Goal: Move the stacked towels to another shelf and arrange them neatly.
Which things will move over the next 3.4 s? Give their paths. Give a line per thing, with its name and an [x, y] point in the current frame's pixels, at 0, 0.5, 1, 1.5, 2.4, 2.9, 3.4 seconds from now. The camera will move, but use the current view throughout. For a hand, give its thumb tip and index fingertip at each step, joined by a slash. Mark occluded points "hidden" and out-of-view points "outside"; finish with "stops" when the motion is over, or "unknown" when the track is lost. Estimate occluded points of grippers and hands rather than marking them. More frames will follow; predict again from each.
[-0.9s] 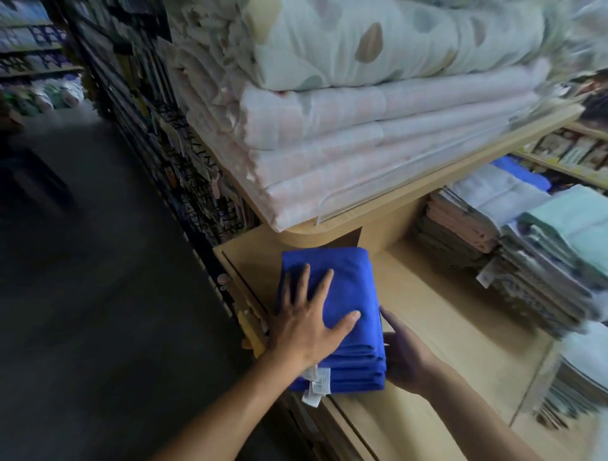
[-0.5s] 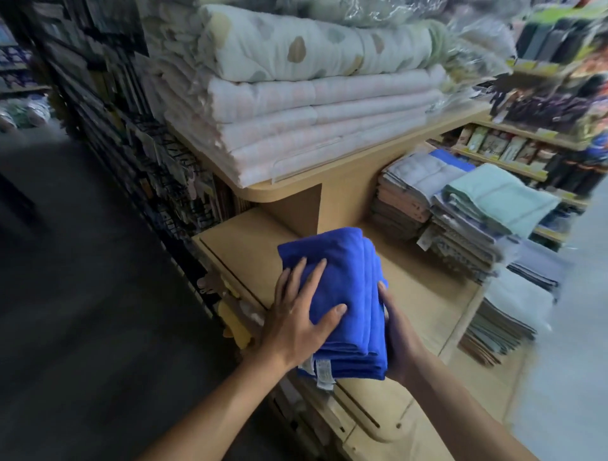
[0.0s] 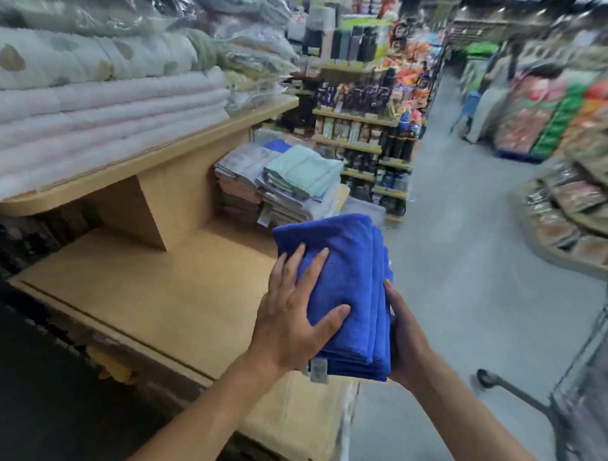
stack of folded blue towels: [337, 293] [518, 250] [484, 193] [447, 145] [352, 124] [332, 150] [324, 158]
left hand: [344, 304]/[322, 247] [535, 250]/[506, 216] [494, 189]/[475, 171] [454, 141]/[439, 131] [363, 117]/[347, 114] [338, 141]/[337, 150] [325, 151]/[327, 164]
right hand: [377, 280]/[345, 288] [544, 241]/[507, 249] [500, 189]/[479, 198] [458, 139]/[444, 147] [346, 116]/[340, 130] [321, 138]/[322, 156] [311, 147]/[307, 148]

